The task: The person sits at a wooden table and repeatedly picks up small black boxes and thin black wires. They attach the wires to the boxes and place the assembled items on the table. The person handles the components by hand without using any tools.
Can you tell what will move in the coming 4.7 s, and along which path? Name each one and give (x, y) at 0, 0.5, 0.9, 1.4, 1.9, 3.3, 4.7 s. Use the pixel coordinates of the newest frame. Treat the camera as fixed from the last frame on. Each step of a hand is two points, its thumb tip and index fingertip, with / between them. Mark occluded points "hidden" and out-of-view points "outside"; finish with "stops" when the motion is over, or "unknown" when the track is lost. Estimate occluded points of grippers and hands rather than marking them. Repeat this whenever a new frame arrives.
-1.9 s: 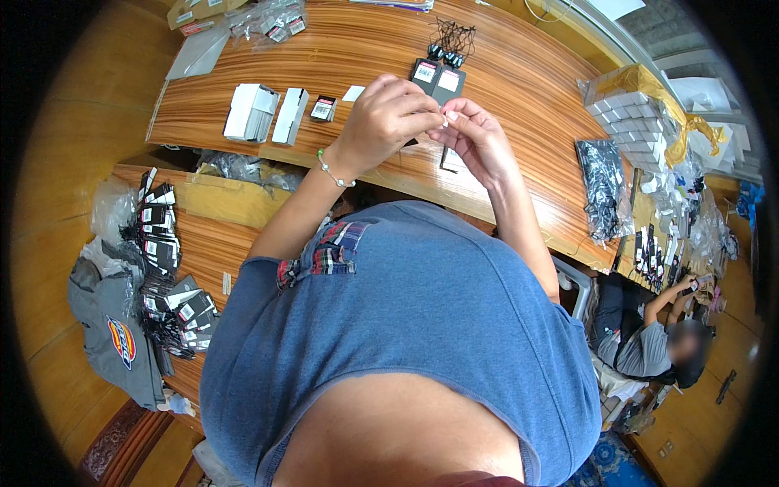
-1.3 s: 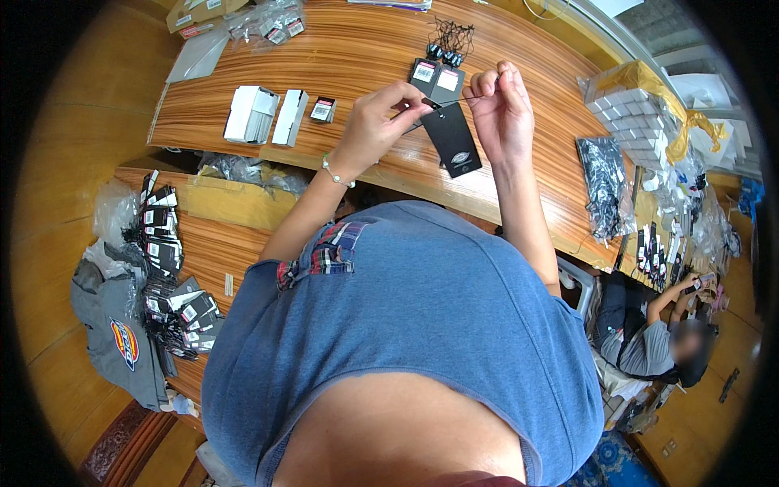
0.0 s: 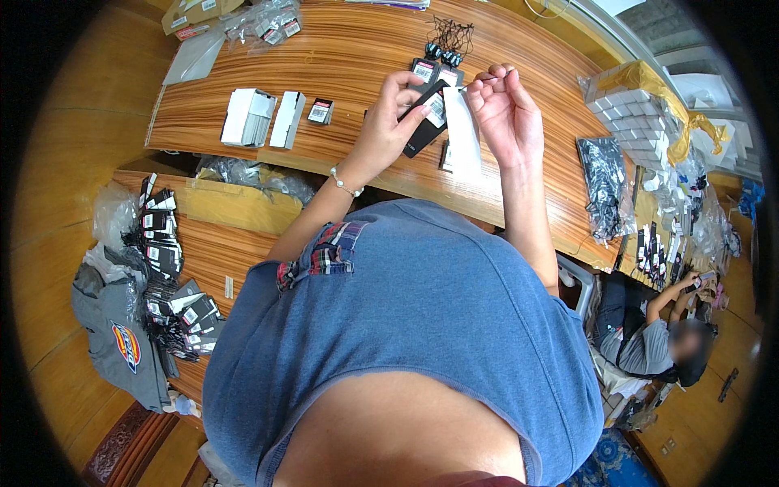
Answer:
black hang tag with string: (430, 119) (427, 100) (420, 111) (424, 125) (418, 138) (428, 150) (420, 89)
left hand: (426, 101)/(427, 96) (441, 116)/(419, 103) (426, 100)/(418, 85) (430, 102)/(429, 87) (429, 121)/(431, 108) (438, 123)/(447, 105) (418, 80)/(408, 59)
right hand: (519, 72)/(515, 71) (509, 73)/(502, 73) (485, 78)/(480, 73) (460, 92)/(461, 85) (449, 116)/(454, 110) (463, 109)/(449, 114) (463, 11)/(455, 16)

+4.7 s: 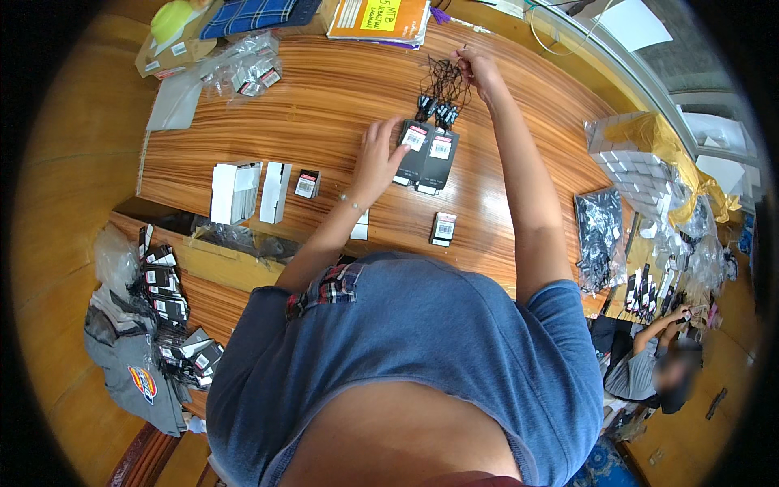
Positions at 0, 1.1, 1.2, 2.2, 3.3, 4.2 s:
left hand: (409, 145)/(398, 119) (356, 263)/(355, 265) (360, 258)/(358, 261) (369, 234)/(372, 238) (440, 72)/(454, 66) (428, 61)/(439, 62)
right hand: (462, 49)/(453, 56) (503, 206)/(508, 193) stops

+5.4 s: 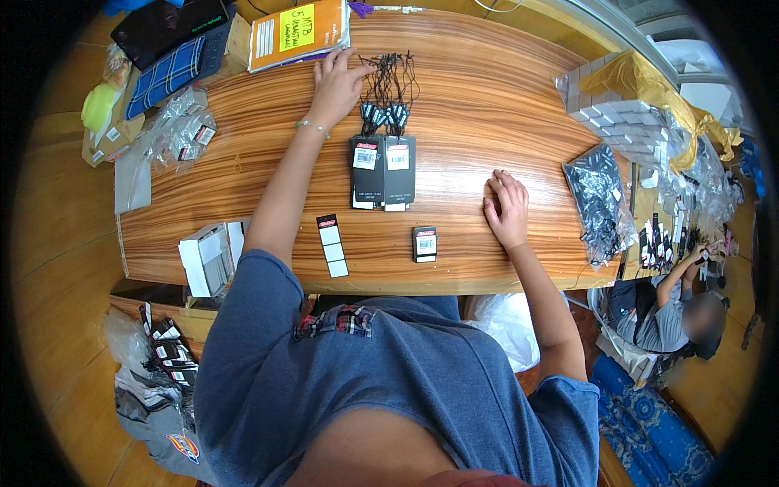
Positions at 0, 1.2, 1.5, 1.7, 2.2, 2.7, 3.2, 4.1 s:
left hand: (359, 78)/(372, 69) outside outside outside outside (243, 447)/(365, 447) (97, 265)/(111, 220) (89, 156)/(90, 141)

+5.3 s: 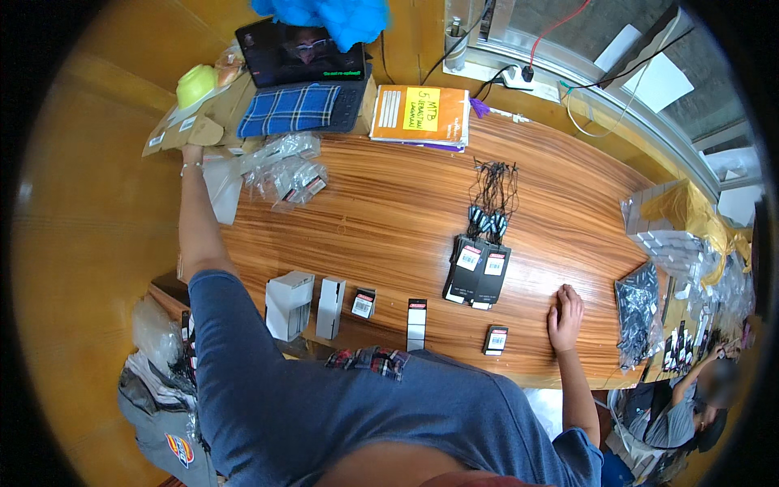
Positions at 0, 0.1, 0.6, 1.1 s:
black plastic case: hidden hidden (197, 188) (322, 291)
brown cardboard box with lid: (195, 121) (206, 116) (203, 144) (203, 144)
left hand: (207, 128)/(199, 122) (207, 129)/(193, 124) (208, 195)/(183, 189) (322, 325)/(276, 254)
right hand: (557, 309)/(563, 291) (558, 309)/(563, 291) (559, 304)/(565, 288) (539, 314)/(577, 271)

